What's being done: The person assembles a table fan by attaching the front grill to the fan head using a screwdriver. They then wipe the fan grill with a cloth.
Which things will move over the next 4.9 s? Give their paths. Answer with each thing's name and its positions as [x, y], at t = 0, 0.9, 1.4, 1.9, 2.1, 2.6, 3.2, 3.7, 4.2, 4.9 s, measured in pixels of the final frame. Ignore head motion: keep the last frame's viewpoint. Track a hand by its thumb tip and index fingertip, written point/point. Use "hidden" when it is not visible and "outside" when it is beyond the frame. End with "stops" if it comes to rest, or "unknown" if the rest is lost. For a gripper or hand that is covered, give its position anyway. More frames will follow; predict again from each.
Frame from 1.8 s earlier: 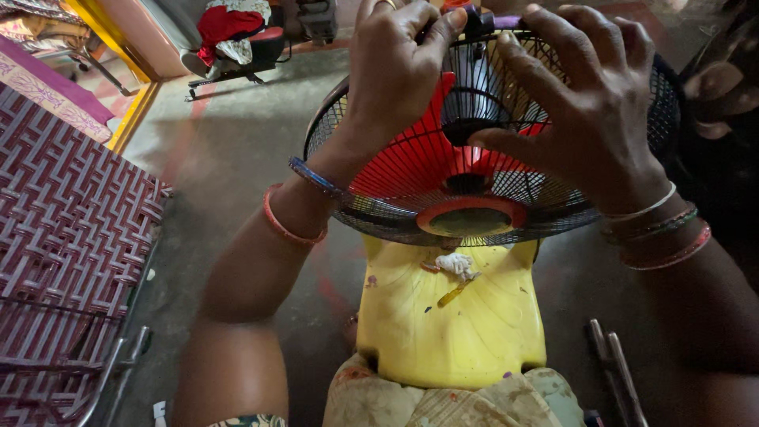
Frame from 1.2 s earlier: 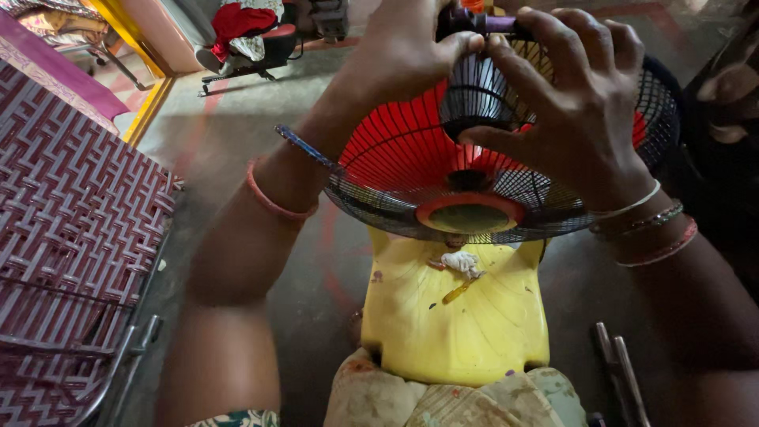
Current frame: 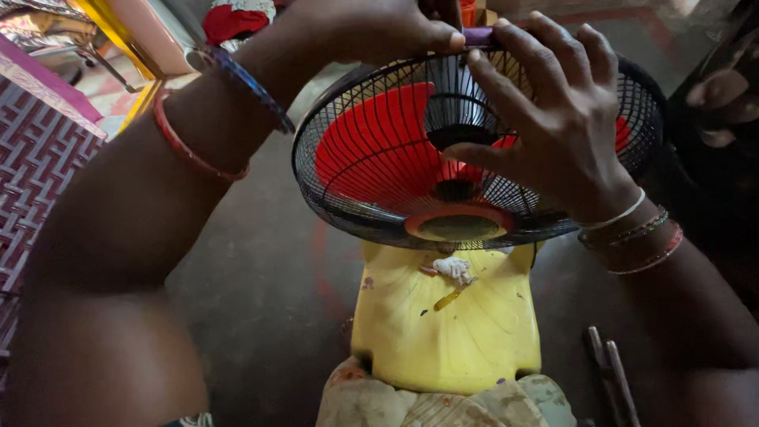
table fan with red blades and black grill: [468, 148] [465, 156] [471, 147] [470, 156] [468, 159] [475, 165] [475, 164] [471, 144] [479, 144] [473, 158]
left hand: [459, 43]/[451, 36] [462, 65]/[461, 26] [316, 181]/[289, 141] [300, 204]/[305, 178] [303, 207]/[310, 185] [372, 226]/[377, 221] [369, 224]/[369, 220] [321, 212]/[321, 188] [326, 195]/[325, 173] [331, 181]/[302, 148]
right hand: [450, 157]/[482, 65] [452, 156]/[503, 55] [593, 156]/[657, 79] [681, 183]/[701, 148] [679, 189]/[697, 157] [554, 228]/[560, 219] [550, 225]/[552, 218] [680, 156]/[681, 128] [682, 152]/[671, 124] [667, 172]/[686, 144]

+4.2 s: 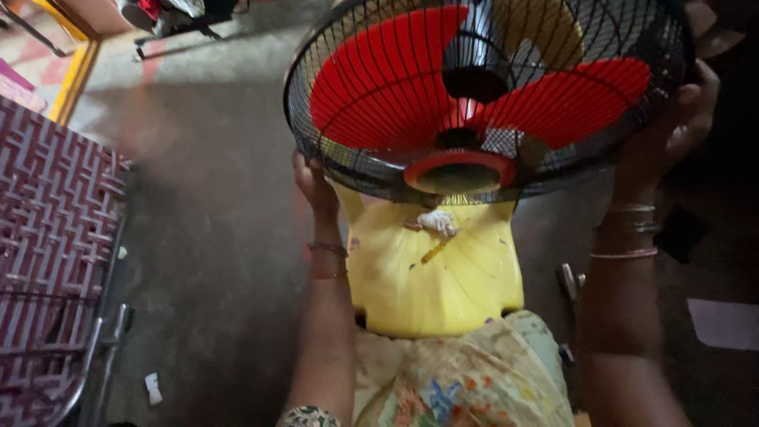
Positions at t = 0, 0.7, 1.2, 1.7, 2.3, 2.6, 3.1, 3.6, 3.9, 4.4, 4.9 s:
table fan with red blades and black grill: [474, 97] [468, 113] [462, 134] [474, 92] [480, 60] [469, 50] [468, 43] [467, 45] [469, 47] [471, 51] [467, 53]
yellow-handled screwdriver: [436, 249] [436, 249] [436, 249] [463, 246] outside outside outside outside outside outside outside
left hand: [313, 162]/[309, 139] [317, 146]/[282, 112] [299, 160]/[270, 130] [317, 133]/[274, 94] outside outside outside outside outside outside outside
right hand: [690, 95]/[678, 65] [670, 119]/[690, 87] [463, 236]/[474, 224] [449, 267]/[455, 257] outside outside outside outside outside outside outside

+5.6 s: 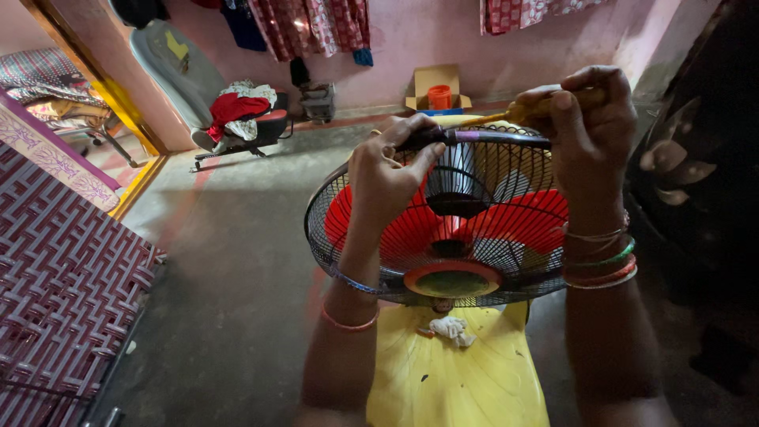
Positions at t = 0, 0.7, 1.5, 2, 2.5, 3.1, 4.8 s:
yellow-handled screwdriver: [527, 111] [521, 109] [521, 104] [515, 100] [517, 102] [520, 99] [615, 274]
left hand: [439, 146]/[430, 121] [439, 146]/[430, 120] [442, 144]/[431, 117] [441, 145]/[428, 119] [441, 146]/[428, 121] [440, 144]/[427, 119] [417, 145]/[403, 140]
right hand: [560, 89]/[568, 86] [551, 92]/[560, 89] [558, 69]/[551, 79] [549, 74]/[549, 74] [551, 95]/[566, 44] [558, 89]/[562, 55] [593, 258]/[609, 225]

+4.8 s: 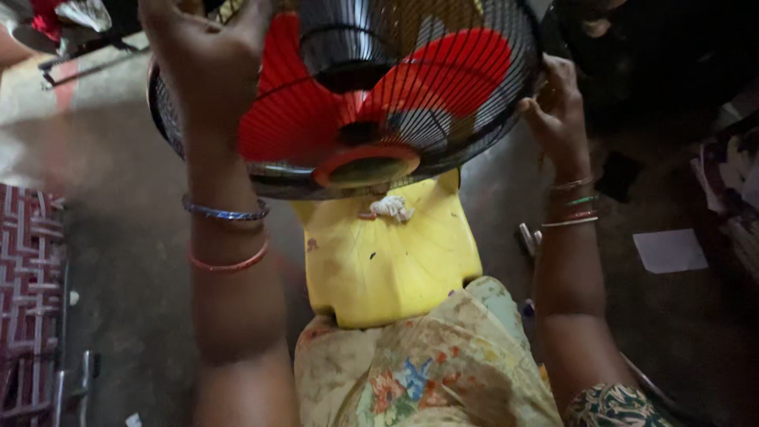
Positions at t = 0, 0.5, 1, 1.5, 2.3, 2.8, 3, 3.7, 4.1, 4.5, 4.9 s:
table fan with red blades and black grill: [353, 95] [385, 95] [386, 92] [410, 76] [390, 67] [350, 86] [352, 83] [364, 94] [365, 94] [365, 84] [359, 91]
yellow-handled screwdriver: [541, 119] [479, 197] [466, 190] [463, 190] [456, 188] hidden hidden hidden outside outside outside
right hand: [518, 105]/[533, 61] [464, 166]/[468, 152] [455, 169]/[458, 157] [465, 166]/[455, 175] [433, 118]/[436, 104] [477, 30]/outside [477, 30]/outside [488, 30]/outside outside outside outside

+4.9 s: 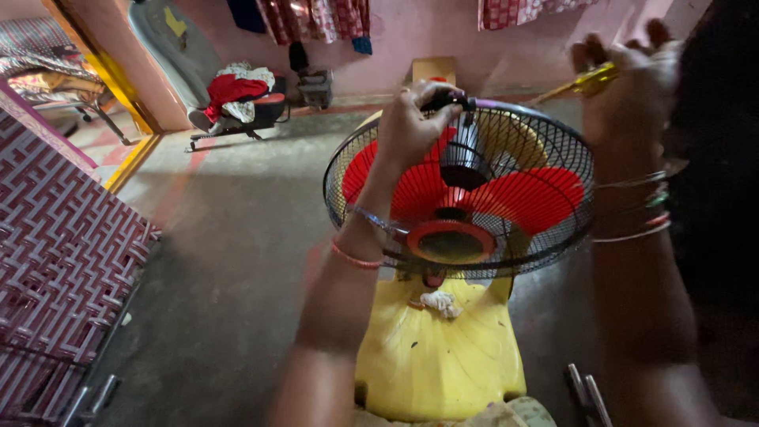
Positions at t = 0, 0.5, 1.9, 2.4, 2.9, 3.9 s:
yellow-handled screwdriver: [584, 82] [541, 94] [518, 96] stops
right hand: [606, 45]/[623, 26] [581, 54]/[582, 49] [568, 68]/[566, 67] [566, 68]/[561, 78] [567, 69]/[563, 76] [565, 64]/[561, 67]

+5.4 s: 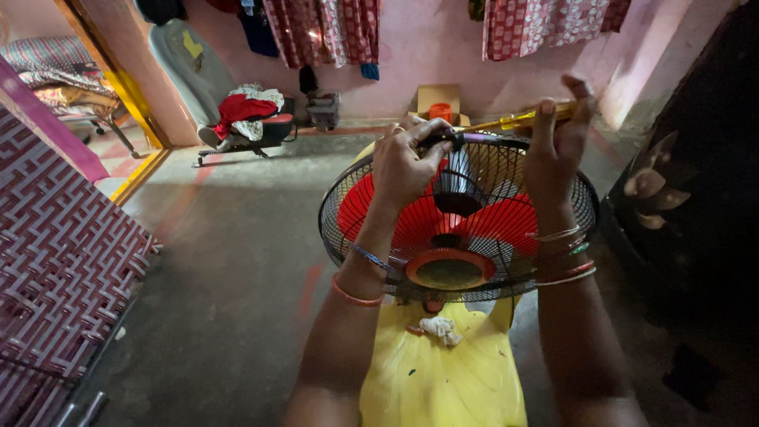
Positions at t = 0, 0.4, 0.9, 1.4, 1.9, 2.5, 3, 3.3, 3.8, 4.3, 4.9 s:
yellow-handled screwdriver: [519, 120] [517, 118] [514, 124] [514, 122] [506, 124] [510, 125] [513, 131] [512, 131] [516, 127] [516, 129] [506, 137]
left hand: [449, 147]/[444, 123] [446, 147]/[436, 121] [445, 146]/[439, 121] [445, 147]/[439, 122] [442, 144]/[426, 114] [442, 146]/[430, 119] [446, 148]/[443, 128] stops
right hand: [546, 105]/[563, 82] [537, 107]/[550, 89] [538, 113]/[555, 80] [538, 106]/[557, 86] [537, 112]/[543, 93] [541, 118]/[560, 82] [540, 115]/[551, 100] [540, 124]/[552, 108] [546, 123]/[551, 109] [545, 114]/[546, 115] [535, 126]/[531, 125]

